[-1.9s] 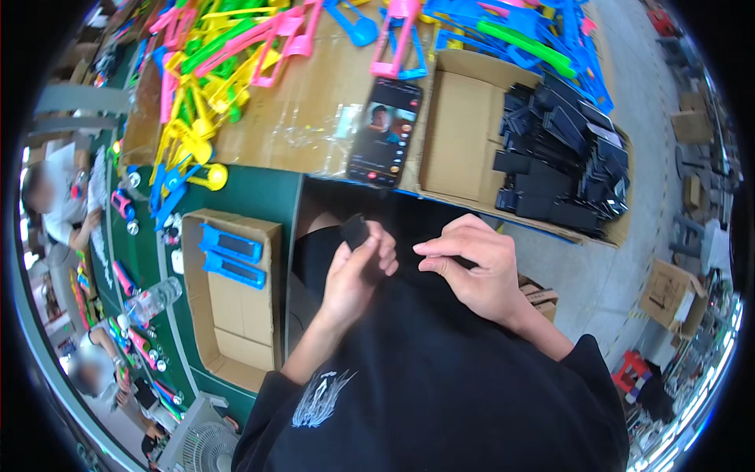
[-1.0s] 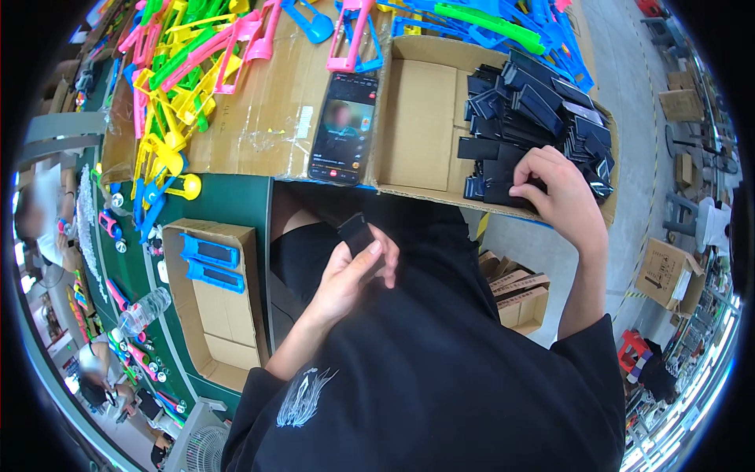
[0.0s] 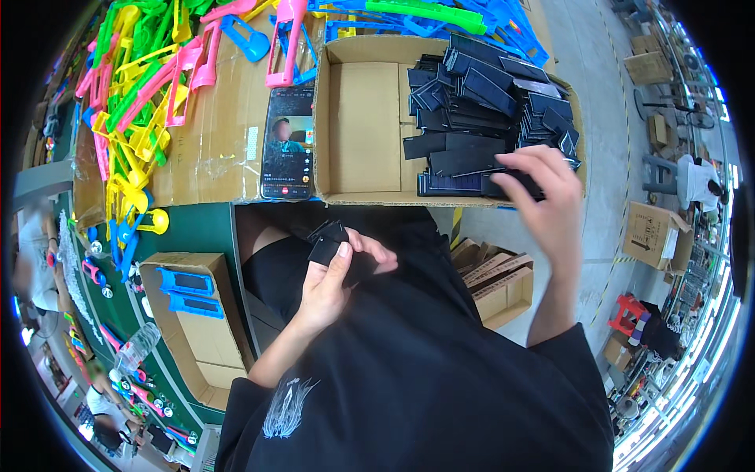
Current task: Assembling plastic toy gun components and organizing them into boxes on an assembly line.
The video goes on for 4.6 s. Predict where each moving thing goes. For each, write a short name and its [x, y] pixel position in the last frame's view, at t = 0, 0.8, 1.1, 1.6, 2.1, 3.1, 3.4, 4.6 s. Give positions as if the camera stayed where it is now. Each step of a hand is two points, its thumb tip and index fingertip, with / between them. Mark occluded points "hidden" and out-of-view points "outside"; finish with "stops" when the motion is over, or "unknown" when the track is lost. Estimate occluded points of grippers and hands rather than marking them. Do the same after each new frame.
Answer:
stack of black rectangular panels: [328, 243] [342, 240] [357, 247] [345, 246] [363, 243] [364, 242] [369, 256] [326, 246]
left hand: [342, 242]/[361, 246] [356, 249]/[370, 247] [374, 266]/[383, 235] [361, 251]/[372, 237] [365, 246]/[391, 242] [376, 253]/[389, 231] [365, 246]/[403, 252] [360, 263]/[359, 223]
right hand: [506, 177]/[511, 162] [514, 182]/[516, 171] [401, 237]/[407, 223] [480, 172]/[481, 147] [443, 244]/[447, 227] [474, 171]/[477, 160] [407, 278]/[403, 267] [344, 245]/[343, 233]

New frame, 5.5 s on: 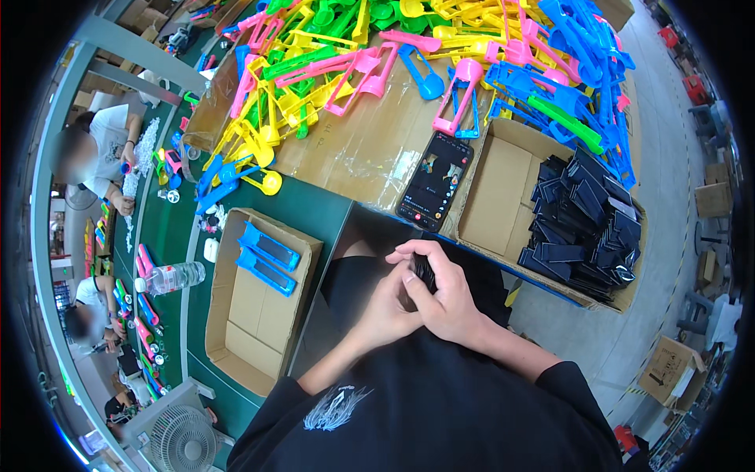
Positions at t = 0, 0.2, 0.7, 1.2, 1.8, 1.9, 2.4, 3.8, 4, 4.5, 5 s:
stack of black rectangular panels: [420, 274] [414, 278] [406, 266] [403, 275] [398, 279] [398, 277] [392, 274] [410, 275] [410, 275] stops
blue plastic housing: [231, 173] [231, 173] [231, 173] [232, 169] [225, 173] [229, 171] [216, 207] [385, 278] [384, 277] stops
left hand: [437, 303]/[432, 268] [432, 310]/[429, 285] [419, 297]/[407, 268] [244, 174]/[238, 182] [234, 169]/[234, 171] [234, 170]/[233, 172] [189, 202]/[200, 193] [377, 279]/[383, 261] [377, 277]/[384, 259] stops
right hand: [409, 275]/[405, 242] [408, 271]/[399, 242] [405, 262]/[394, 250] [401, 281]/[394, 266] [391, 294]/[386, 277] [391, 293]/[386, 276] [384, 286]/[374, 273] [394, 286]/[403, 288] stops

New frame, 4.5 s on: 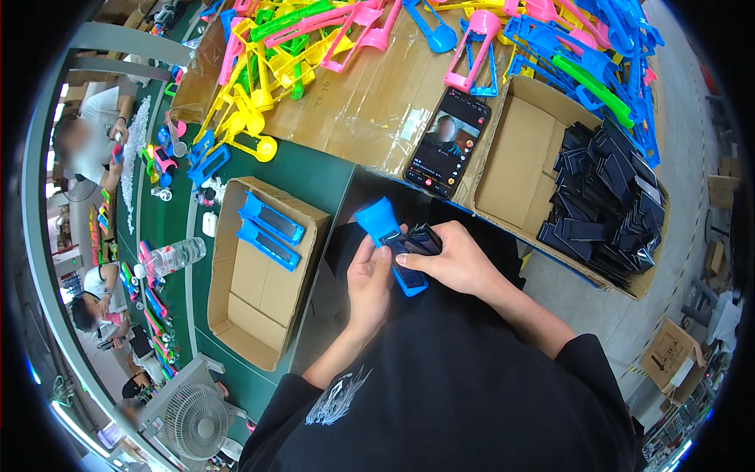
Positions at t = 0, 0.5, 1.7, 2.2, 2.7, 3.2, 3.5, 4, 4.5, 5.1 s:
stack of black rectangular panels: [420, 242] [420, 242] [425, 234] [430, 226] stops
blue plastic housing: [392, 245] [389, 244] [392, 251] [400, 250] [403, 257] [408, 256] [405, 254] [402, 252] [398, 254] [400, 258]
left hand: [385, 247]/[390, 224] [386, 248]/[389, 223] [392, 253]/[398, 233] [410, 263]/[408, 238] [411, 265]/[413, 240] [409, 264]/[415, 239] [408, 263]/[410, 235] [412, 264]/[410, 235] [413, 265]/[409, 236] [411, 264]/[415, 245]
right hand: [403, 260]/[416, 261] [400, 262]/[417, 261] [398, 256]/[403, 232] [407, 248]/[415, 226] [410, 249]/[413, 240] [410, 245]/[414, 231] [408, 247]/[411, 226] [410, 243]/[413, 230] [412, 238]/[411, 230] [416, 240]/[410, 235]

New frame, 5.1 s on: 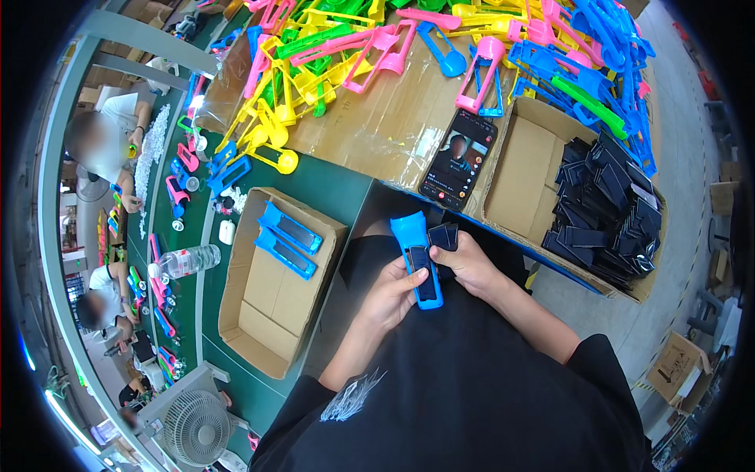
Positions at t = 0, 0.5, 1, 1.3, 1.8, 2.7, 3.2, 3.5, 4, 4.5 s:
stack of black rectangular panels: [444, 238] [445, 243] [445, 244] [440, 243] [436, 246] [438, 250] [460, 243] [451, 236] [439, 243] [439, 252]
blue plastic housing: [418, 260] [417, 259] [420, 261] [417, 261] [416, 260] [414, 257] [411, 257] [414, 255] [410, 254] [400, 249]
left hand: [424, 271]/[428, 254] [424, 271]/[425, 242] [420, 272]/[428, 254] [415, 268]/[424, 250] [412, 267]/[419, 244] [412, 265]/[409, 244] [408, 263]/[411, 244] [408, 261]/[411, 241] [407, 259]/[411, 242] [405, 257]/[396, 240]
right hand: [430, 248]/[423, 245] [425, 256]/[428, 250] [425, 259]/[429, 256] [420, 260]/[425, 255] [416, 260]/[420, 238] [417, 259]/[428, 241] [432, 244]/[441, 248] [420, 248]/[429, 247] [413, 249]/[422, 232] [416, 271]/[418, 252]

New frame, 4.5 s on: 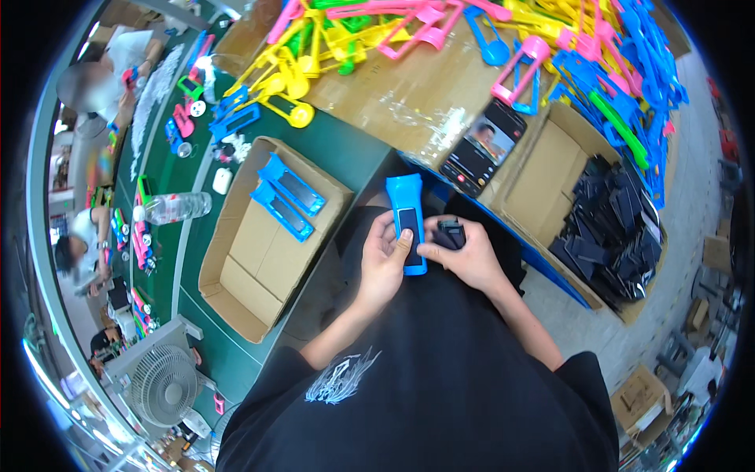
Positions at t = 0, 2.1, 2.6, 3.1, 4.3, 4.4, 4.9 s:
stack of black rectangular panels: [448, 235] hidden hidden hidden hidden hidden [633, 313]
blue plastic housing: [408, 224] [278, 212] [281, 216] [280, 215] [277, 220] stops
left hand: [413, 233]/[406, 215] [283, 209]/[269, 204] [288, 198]/[278, 191] [289, 194]/[283, 185] [291, 193]/[286, 185] [291, 193]/[286, 185] [291, 107]/[288, 96]

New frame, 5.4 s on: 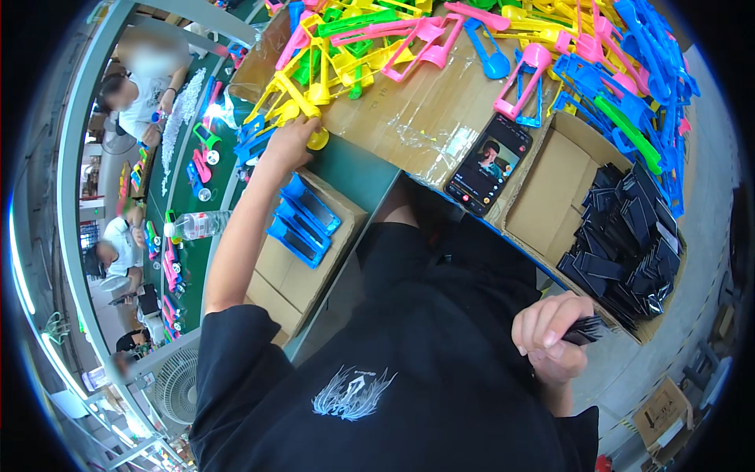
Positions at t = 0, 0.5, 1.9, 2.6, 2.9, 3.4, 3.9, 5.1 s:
stack of black rectangular panels: [582, 329] [528, 327] [451, 261] [453, 244] [456, 235] [452, 232] [453, 232] [444, 242]
yellow plastic housing: [307, 130] [310, 113] [429, 251] [433, 241] [434, 240] [436, 242] [438, 242] [423, 231]
left hand: [311, 150]/[317, 126] [305, 135]/[314, 123] [425, 260]/[428, 241] [428, 244]/[433, 231] [428, 240]/[437, 228] [427, 236]/[439, 231] [430, 235]/[442, 233] [428, 237]/[424, 226]
right hand: [545, 350]/[550, 343] [484, 336]/[491, 334] [432, 262]/[436, 266] [433, 248]/[442, 254] [437, 239]/[440, 233] [441, 232]/[444, 228] [434, 236]/[443, 224] [432, 253]/[438, 246]

